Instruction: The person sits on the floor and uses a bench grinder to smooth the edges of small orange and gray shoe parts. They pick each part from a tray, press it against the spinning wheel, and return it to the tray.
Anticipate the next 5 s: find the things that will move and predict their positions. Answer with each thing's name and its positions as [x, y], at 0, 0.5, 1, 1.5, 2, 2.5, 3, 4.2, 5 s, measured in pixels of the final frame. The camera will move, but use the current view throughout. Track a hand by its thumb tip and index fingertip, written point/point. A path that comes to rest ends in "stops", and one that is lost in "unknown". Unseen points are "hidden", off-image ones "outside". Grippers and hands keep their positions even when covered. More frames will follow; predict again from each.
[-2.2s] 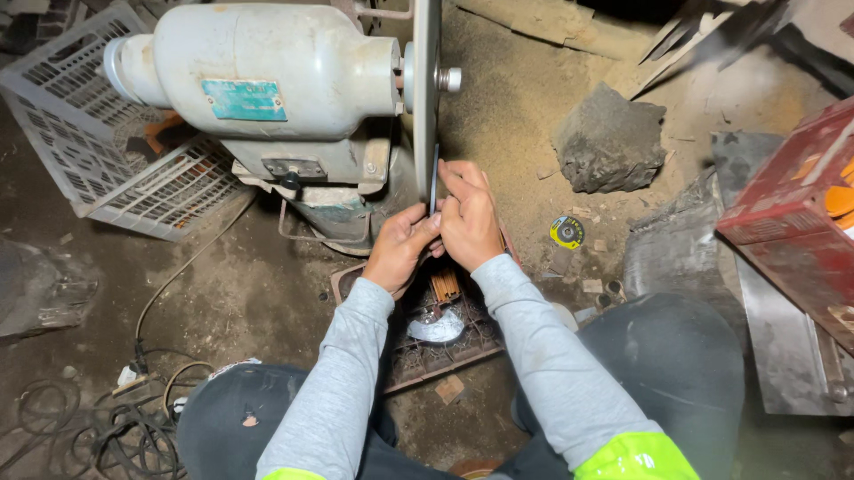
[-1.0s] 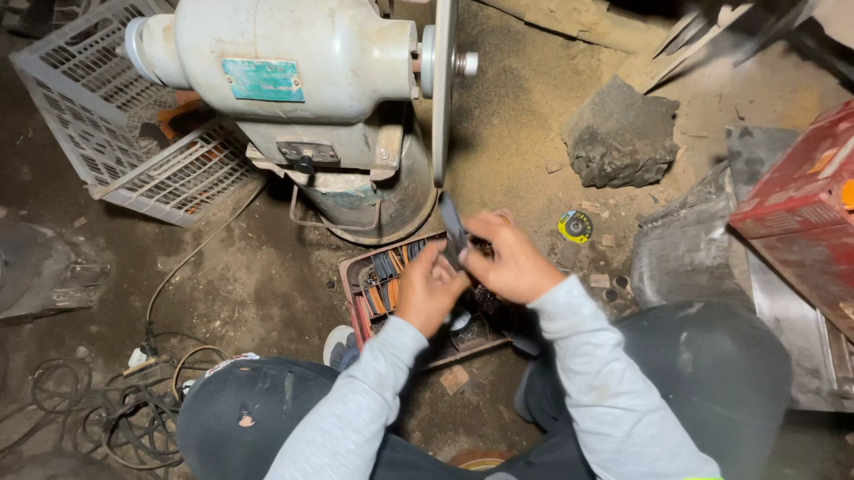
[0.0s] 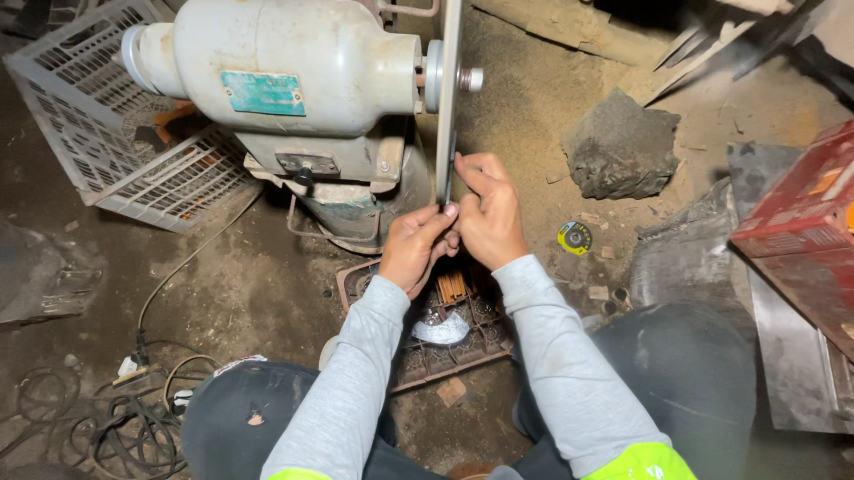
gray curved shoe part: [450, 176] [460, 238] [446, 194] [453, 216] [443, 220] [441, 196] [425, 256] [437, 197] [542, 360]
left hand: [452, 210]/[461, 219] [455, 262]/[452, 247] [446, 219]/[454, 230] [456, 246]/[460, 238] [448, 246]/[456, 252] [454, 222]/[451, 240] [433, 266]/[428, 246] [447, 220]/[457, 211] [443, 336]/[447, 302]
right hand: [474, 194]/[455, 160] [495, 237]/[470, 225] [465, 206]/[452, 175] [486, 221]/[467, 201] [468, 229]/[451, 206] [470, 213]/[455, 187] [469, 256]/[447, 245] [456, 204]/[445, 173] [535, 305]/[535, 296]

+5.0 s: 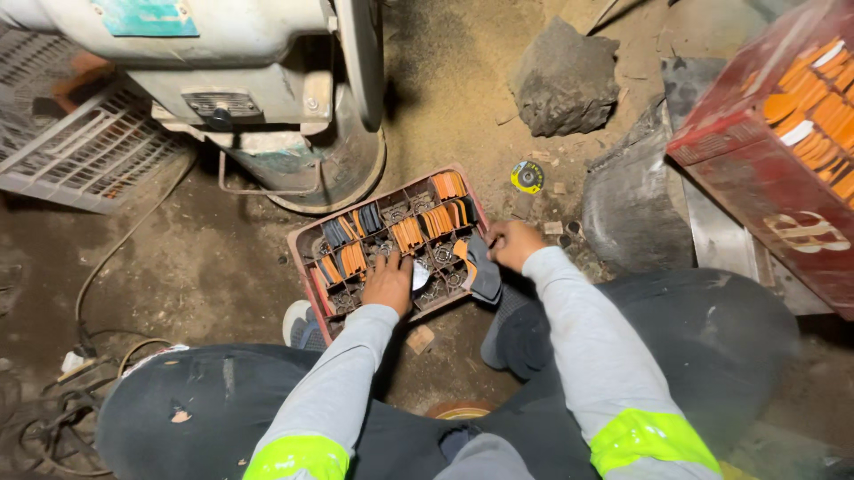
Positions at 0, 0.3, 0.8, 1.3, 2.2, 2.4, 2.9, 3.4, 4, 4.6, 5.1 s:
gray curved shoe part: [419, 275] [414, 272] [429, 229] [433, 189] [466, 250] [473, 246] [459, 211] [383, 127] [380, 169] [371, 106] [391, 181]
left hand: [405, 290]/[406, 257] [396, 282]/[396, 266] [418, 222]/[418, 226] [413, 217]/[422, 209] [448, 235]/[460, 250] [446, 236]/[442, 229] [446, 237]/[458, 251] [406, 191]/[401, 173] [405, 217]/[394, 194] [392, 176]/[400, 158] [397, 231]/[380, 202]
right hand: [494, 249]/[493, 241] [492, 258]/[495, 249] [441, 245]/[444, 232] [452, 188]/[439, 177] [488, 246]/[479, 237] [493, 245]/[479, 241] [473, 207]/[463, 198] [402, 146]/[394, 125] [423, 168]/[402, 155] [403, 135]/[387, 89] [444, 200]/[416, 182]

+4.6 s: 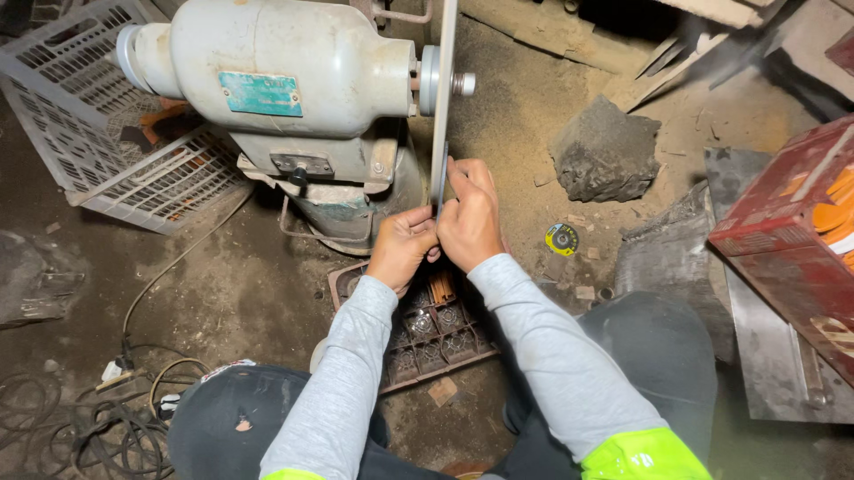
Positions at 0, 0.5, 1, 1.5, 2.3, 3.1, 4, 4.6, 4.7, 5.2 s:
gray curved shoe part: [442, 184] [452, 246] [446, 179] [461, 254] [445, 170] [449, 187] [523, 304] [502, 318] [498, 320] hidden
stack of gray and orange shoe parts: [517, 344] [517, 344] [517, 344] [517, 344] [517, 344] [517, 344] [517, 344] [505, 325] [504, 324] [487, 307]
left hand: [443, 233]/[450, 217] [442, 285]/[430, 257] [449, 220]/[455, 213] [494, 311]/[469, 296] [450, 212]/[458, 207] [457, 228]/[459, 213] [490, 309]/[471, 294] [500, 327]/[493, 318] [497, 330]/[497, 325] [463, 300]/[469, 299]
right hand: [459, 202]/[449, 160] [490, 263]/[465, 243] [460, 204]/[454, 160] [477, 277]/[468, 258] [471, 198]/[448, 164] [472, 202]/[457, 175] [525, 296]/[531, 288] [507, 317]/[514, 311] [501, 317]/[512, 308] [484, 316]/[500, 298]

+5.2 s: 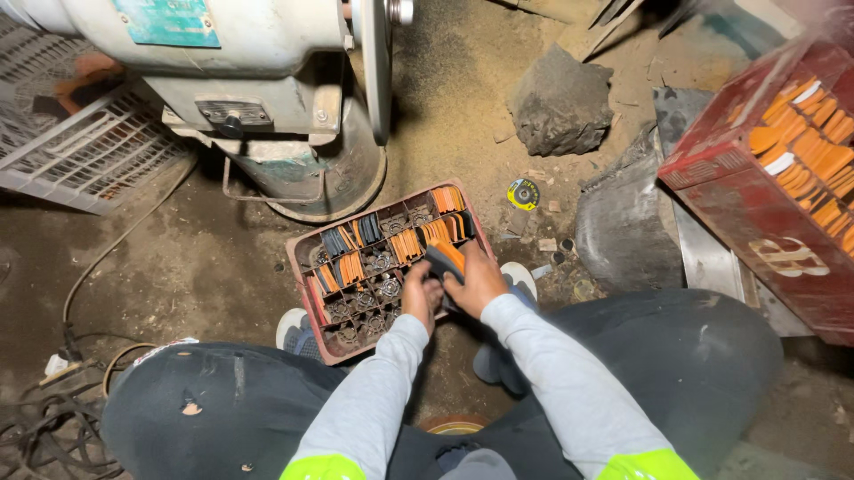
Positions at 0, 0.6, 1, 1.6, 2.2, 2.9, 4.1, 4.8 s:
stack of gray and orange shoe parts: [447, 261] [408, 274] [405, 231] [394, 214] [398, 220] stops
stack of orange shoe parts: [447, 199] [447, 199] [447, 199] [447, 199] [443, 189] [444, 188] [402, 270] [414, 288]
left hand: [426, 261]/[434, 262] [391, 247]/[400, 247] [361, 238]/[371, 243] [373, 242]/[381, 243] [383, 243]/[392, 248] [392, 243]/[398, 246] [390, 229]/[409, 234] [400, 246]/[407, 255]
right hand: [447, 274]/[463, 255] [410, 301]/[419, 250] [414, 243]/[423, 212] [385, 212]/[411, 189] [439, 200]/[458, 177] [439, 197]/[457, 169] [403, 310]/[405, 271] [406, 326]/[435, 286]

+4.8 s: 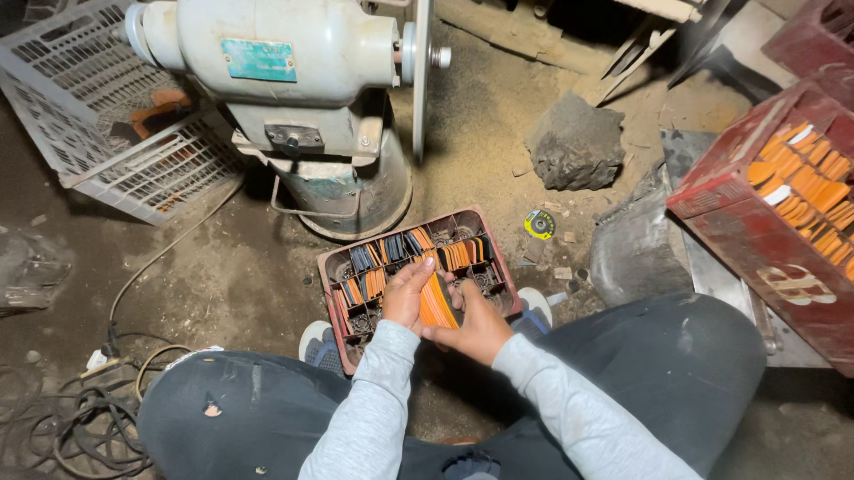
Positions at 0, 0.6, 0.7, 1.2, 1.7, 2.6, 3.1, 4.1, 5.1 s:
stack of orange shoe parts: [438, 300] [455, 271] [448, 280] [434, 294] [432, 290] [443, 300] stops
orange curved shoe part: hidden hidden hidden hidden hidden [447, 201] [431, 154] [432, 167] [448, 224]
left hand: [427, 260]/[432, 270] [410, 221]/[402, 217] [404, 238]/[394, 234] [421, 274]/[403, 255] [421, 276]/[402, 258] [449, 243]/[432, 216] [437, 193]/[441, 183] [434, 209]/[438, 194] [451, 253]/[418, 236]
right hand: [429, 335]/[458, 300] [451, 300]/[468, 243] [451, 311]/[460, 255] [438, 319]/[440, 269] [435, 310]/[441, 286] [451, 206]/[453, 176] [446, 165]/[436, 132] [452, 182]/[440, 144] [467, 229]/[460, 207]

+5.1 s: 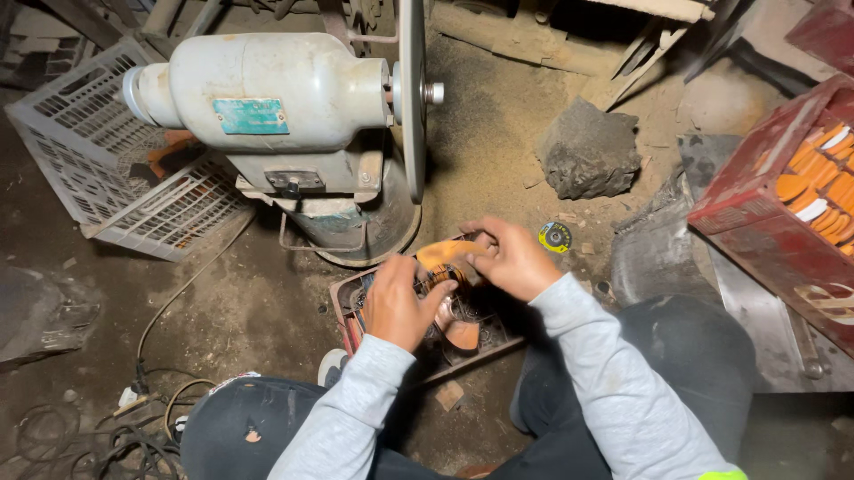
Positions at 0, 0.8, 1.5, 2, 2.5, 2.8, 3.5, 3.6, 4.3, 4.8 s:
orange curved shoe part: [451, 253] [423, 176] [432, 182] [436, 207] [428, 212] [440, 237] [422, 217] [421, 248] [474, 259] [491, 271]
left hand: [455, 286]/[420, 271] [427, 214]/[436, 219] [434, 224]/[440, 229] [440, 245]/[440, 233] [432, 250]/[438, 240] [430, 266]/[419, 250] [426, 257]/[433, 246] [422, 267]/[415, 248] [429, 276]/[414, 243] [469, 308]/[446, 267]
right hand: [471, 258]/[463, 235] [443, 201]/[426, 170] [450, 203]/[435, 172] [460, 214]/[439, 192] [452, 222]/[431, 210] [480, 242]/[458, 235] [447, 238]/[424, 218] [469, 248]/[442, 237] [494, 266]/[492, 261] [502, 289]/[507, 284]

